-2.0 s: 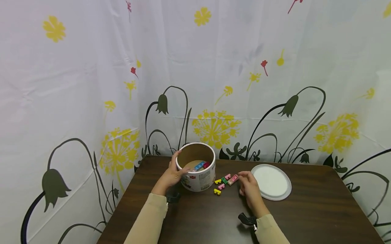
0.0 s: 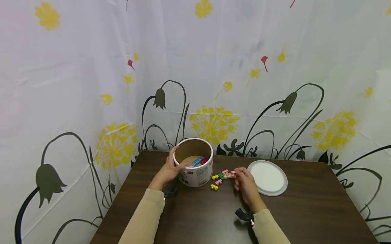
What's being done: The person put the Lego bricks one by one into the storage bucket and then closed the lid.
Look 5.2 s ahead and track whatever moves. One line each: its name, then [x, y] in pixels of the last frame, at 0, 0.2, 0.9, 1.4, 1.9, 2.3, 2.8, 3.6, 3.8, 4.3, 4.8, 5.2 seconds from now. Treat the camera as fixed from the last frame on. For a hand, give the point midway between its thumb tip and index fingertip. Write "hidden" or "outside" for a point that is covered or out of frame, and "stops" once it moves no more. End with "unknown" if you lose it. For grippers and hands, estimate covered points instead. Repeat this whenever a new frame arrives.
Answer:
pink Lego brick: [233, 172] [231, 166] [196, 144] [194, 146] hidden hidden hidden hidden hidden hidden hidden hidden
right hand: [227, 170] [225, 163] [191, 139] [189, 140] [190, 139] [188, 140] [189, 140] [209, 151] [213, 158] [211, 181] [207, 187] [206, 189]

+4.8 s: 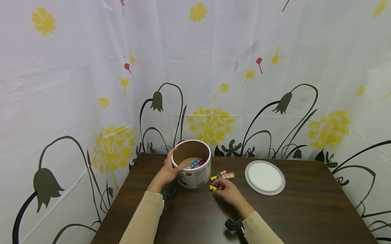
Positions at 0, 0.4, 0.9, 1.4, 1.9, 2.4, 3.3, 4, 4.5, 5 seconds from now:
yellow Lego brick: [213, 188] [212, 190] [217, 186] [222, 182] [219, 174] [202, 153] [193, 145] hidden hidden hidden
right hand: [206, 188] [204, 190] [209, 186] [214, 180] [212, 171] [197, 148] [188, 139] [187, 141] [189, 141] [205, 145]

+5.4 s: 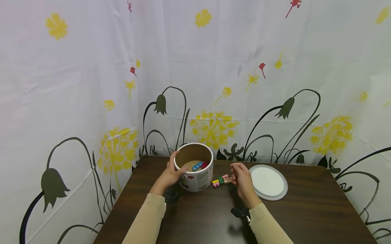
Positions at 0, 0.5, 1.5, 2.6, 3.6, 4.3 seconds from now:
long beige Lego brick: [229, 180] [231, 179] [234, 177] [231, 175] [190, 149] hidden
right hand: [224, 164] [225, 177] [228, 175] [223, 169] [185, 143] [185, 141]

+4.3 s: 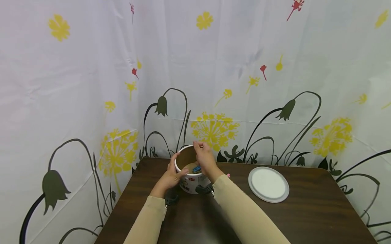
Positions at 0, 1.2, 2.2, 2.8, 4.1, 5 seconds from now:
pink Lego brick: [228, 176] [228, 176] [227, 176] [227, 173] [225, 157] [197, 150]
right hand: [186, 143] [216, 150] [219, 176] [219, 173] [217, 151] [190, 143]

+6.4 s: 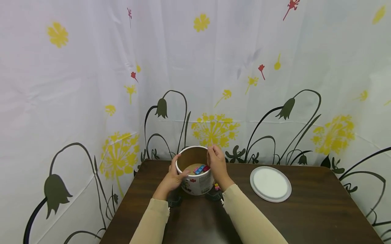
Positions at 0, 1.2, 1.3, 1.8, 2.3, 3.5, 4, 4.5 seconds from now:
green Lego brick: hidden [223, 183] [224, 184] [228, 180] [232, 180] [191, 153] hidden hidden
right hand: [201, 151] [214, 183] [214, 184] [218, 181] [222, 179] [185, 150] stops

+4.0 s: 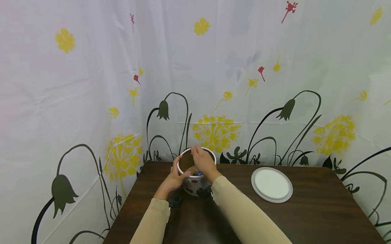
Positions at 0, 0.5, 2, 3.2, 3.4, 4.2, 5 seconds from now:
pink Lego brick: hidden hidden [221, 187] [231, 181] [232, 182] hidden hidden
right hand: [185, 150] [185, 152] [212, 183] [222, 176] [223, 177] [187, 145] [187, 146]

